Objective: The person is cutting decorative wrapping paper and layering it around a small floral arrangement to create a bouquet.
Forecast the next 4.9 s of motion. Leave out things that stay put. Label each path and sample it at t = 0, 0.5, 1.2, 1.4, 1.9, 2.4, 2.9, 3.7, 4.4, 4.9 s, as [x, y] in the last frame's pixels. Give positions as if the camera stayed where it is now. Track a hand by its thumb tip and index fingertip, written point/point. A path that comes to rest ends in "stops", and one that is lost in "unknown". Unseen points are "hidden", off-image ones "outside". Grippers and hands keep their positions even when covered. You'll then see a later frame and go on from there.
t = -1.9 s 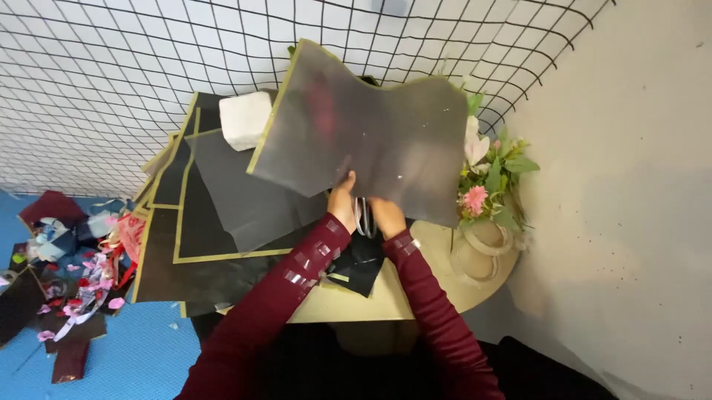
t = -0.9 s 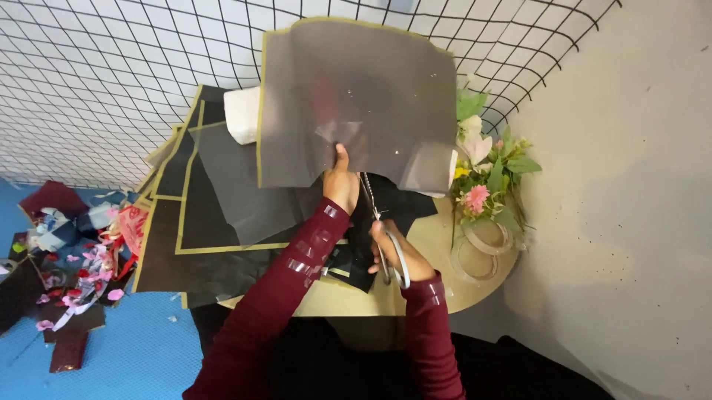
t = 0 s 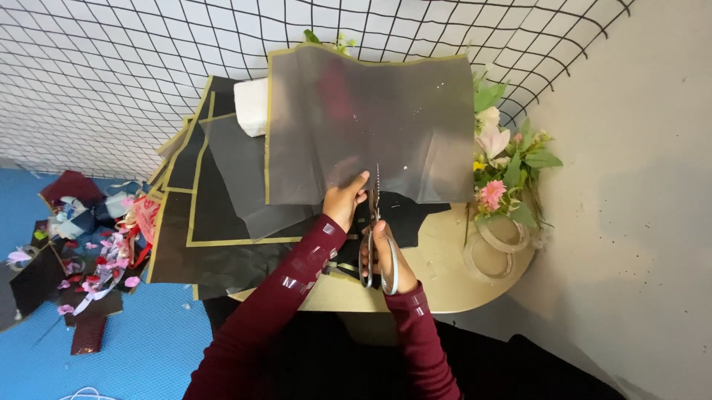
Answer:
silver scissors: [376, 231] [374, 229] [373, 231] [373, 231] [373, 231] [373, 230] [376, 225] [376, 200] [379, 173] [387, 135]
translucent gold-edged wrapping sheet: [369, 128] [369, 128] [368, 129] [369, 129] [367, 129] [366, 128] [370, 132] [372, 137] [373, 146] [368, 153]
left hand: [368, 171]/[355, 160] [370, 178]/[362, 178] [370, 181]/[363, 181] [370, 180]/[363, 183] [368, 179]/[365, 186] [370, 180]/[366, 187] [372, 184]/[369, 190] [372, 194]/[369, 198] [373, 200]/[373, 203] [375, 216]/[373, 221]
right hand: [382, 218]/[361, 232] [377, 217]/[361, 230] [372, 218]/[360, 236] [371, 219]/[361, 238] [368, 220]/[362, 236] [367, 218]/[362, 236] [369, 212]/[369, 227] [367, 187]/[364, 211] [367, 155]/[369, 173] [376, 115]/[383, 138]

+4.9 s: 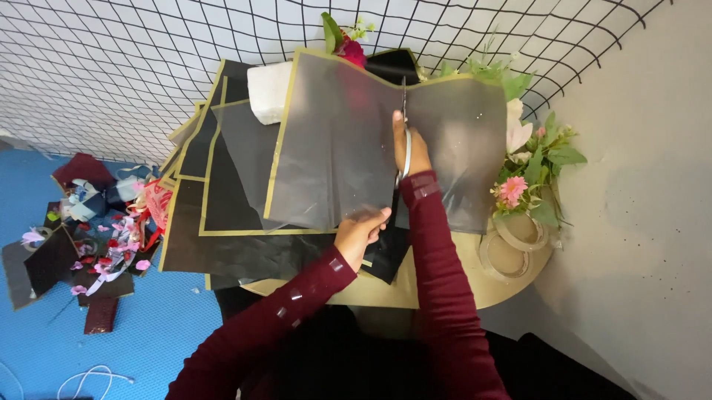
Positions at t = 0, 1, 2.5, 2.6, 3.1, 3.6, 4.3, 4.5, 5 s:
silver scissors: [404, 128] [476, 152] [483, 158] [485, 158] [499, 159] [502, 170] [414, 182] stops
translucent gold-edged wrapping sheet: [384, 147] [413, 164] [423, 166] [429, 165] [442, 167] [399, 134] [279, 198] [280, 201] [279, 191]
left hand: [390, 212]/[388, 217] [350, 152]/[370, 151] [399, 156]/[380, 135] [416, 169]/[391, 140] [399, 180]/[393, 155] [351, 148]/[345, 133] [299, 212]/[275, 179] [359, 231]/[332, 180] [373, 220]/[337, 168]
right hand: [394, 107]/[399, 131] [440, 162]/[456, 145] [463, 164]/[492, 158] [463, 164]/[494, 160] [470, 172]/[505, 160] [476, 151]/[485, 144] [416, 197]/[434, 180] [412, 196]/[425, 182] [368, 194]/[362, 189]

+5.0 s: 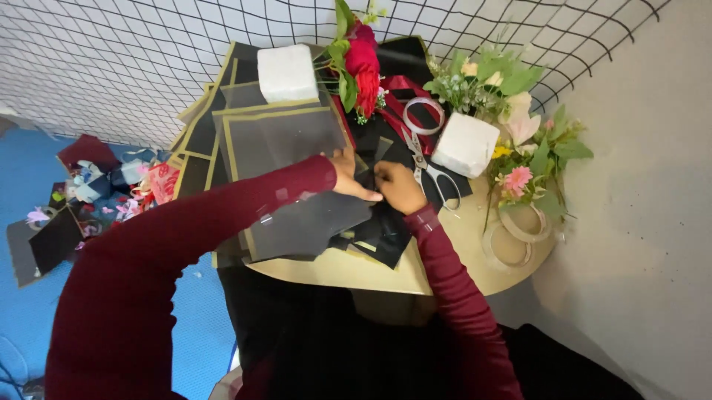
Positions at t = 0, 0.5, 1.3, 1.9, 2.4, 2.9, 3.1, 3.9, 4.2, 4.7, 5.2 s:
translucent gold-edged wrapping sheet: [289, 172] [274, 174] [287, 160] [284, 143] [278, 145] [283, 139] [281, 134] [277, 131] [279, 131] [260, 149] [271, 146]
stack of black gold-edged wrapping sheets: [209, 161] [212, 151] [211, 154] [211, 151] [212, 145] [211, 147] [211, 146] [213, 140] [218, 196] [217, 189] [223, 183]
left hand: [382, 204]/[346, 152] [328, 178]/[339, 133] [353, 207]/[357, 152] [339, 177]/[337, 125] [345, 149]/[332, 124] [341, 165]/[336, 129] [331, 159]/[344, 133] [349, 181]/[332, 128] [333, 171]/[315, 136] [319, 225]/[327, 203] [303, 208]/[301, 201]
right hand: [376, 179]/[370, 175] [379, 185]/[373, 180] [361, 183]/[354, 184] [360, 199]/[339, 170] [369, 179]/[349, 155] [350, 183]/[348, 181] [358, 197]/[338, 186] [314, 207]/[313, 189] [318, 204]/[318, 185] [325, 197]/[304, 166] [317, 245]/[329, 199]

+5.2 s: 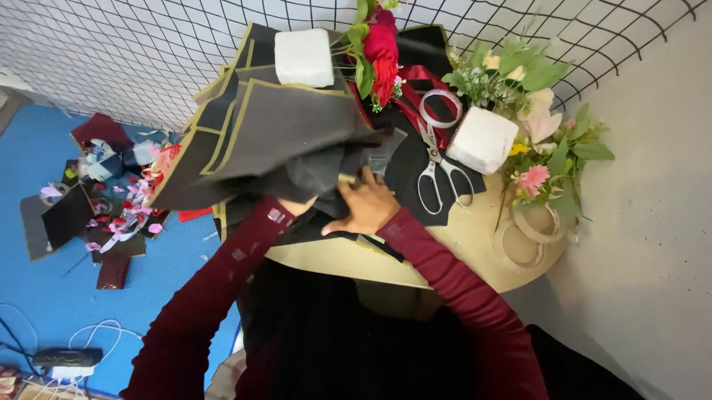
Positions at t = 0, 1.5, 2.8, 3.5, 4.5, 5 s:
translucent gold-edged wrapping sheet: [284, 131] [283, 141] hidden hidden [237, 84] [237, 84]
folded translucent gray wrapping sheets: hidden hidden [315, 117] [345, 184] [347, 178] [359, 185]
stack of black gold-edged wrapping sheets: [234, 167] [238, 130] [293, 47] [294, 107] [294, 129] [300, 116]
left hand: [312, 196]/[310, 189] [290, 167]/[273, 180] [354, 232]/[357, 192] [314, 168]/[317, 112] [284, 162]/[299, 140] [286, 166]/[298, 136]
right hand: [325, 234]/[339, 187] [402, 172]/[393, 169] [416, 91]/[387, 83] [393, 179]/[375, 176] [429, 160]/[402, 152] [442, 150]/[423, 152]

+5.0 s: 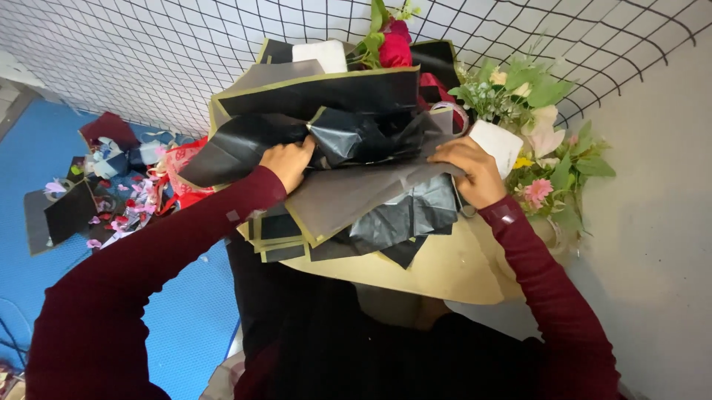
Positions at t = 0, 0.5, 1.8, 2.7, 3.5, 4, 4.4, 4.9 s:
folded translucent gray wrapping sheets: [367, 191] [369, 190] [560, 114] [444, 81] [441, 85] [436, 89] stops
stack of black gold-edged wrapping sheets: [311, 122] [314, 120] [310, 120] [278, 180] [281, 184] [287, 181] [287, 184] [285, 188]
left hand: [295, 170]/[308, 141] [296, 168]/[309, 141] [282, 159]/[299, 140] [359, 249]/[376, 219] [380, 236]/[389, 214] [403, 239]/[392, 236] [385, 256]/[381, 232] [378, 234]/[385, 223]
right hand: [450, 160]/[430, 162] [460, 164]/[433, 165] [641, 149]/[648, 143] [567, 132]/[561, 130] [539, 129]/[531, 125] [532, 129]/[525, 127] stops

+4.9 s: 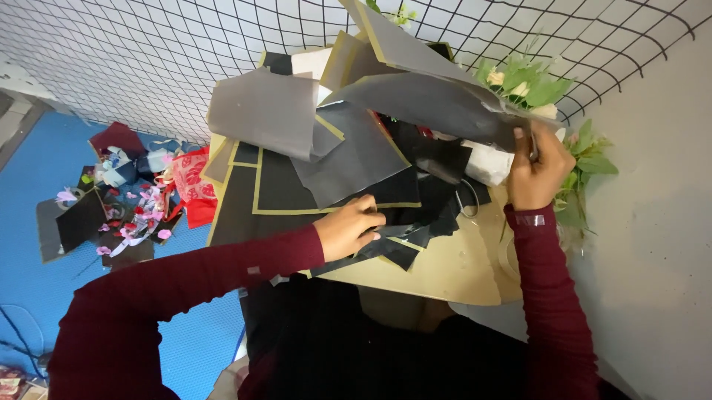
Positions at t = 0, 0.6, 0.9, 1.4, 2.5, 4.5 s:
translucent gold-edged wrapping sheet: [265, 112] [265, 112] [265, 112] [265, 112] [265, 112] [300, 176]
folded translucent gray wrapping sheets: [425, 89] [429, 88] [433, 86] [435, 84] [434, 84] [466, 68]
stack of black gold-edged wrapping sheets: [284, 191] [285, 192] [285, 193] [286, 192] [253, 128] [253, 128]
left hand: [377, 235]/[384, 225] [367, 231]/[380, 222] [369, 234]/[374, 228] [376, 241]/[370, 240] [420, 271]/[427, 248] [331, 265]/[355, 206]
right hand: [526, 126]/[516, 124] [526, 125]/[518, 129] [525, 125]/[520, 125] [526, 125]/[519, 133] [532, 126]/[526, 128] [565, 133]/[559, 144]

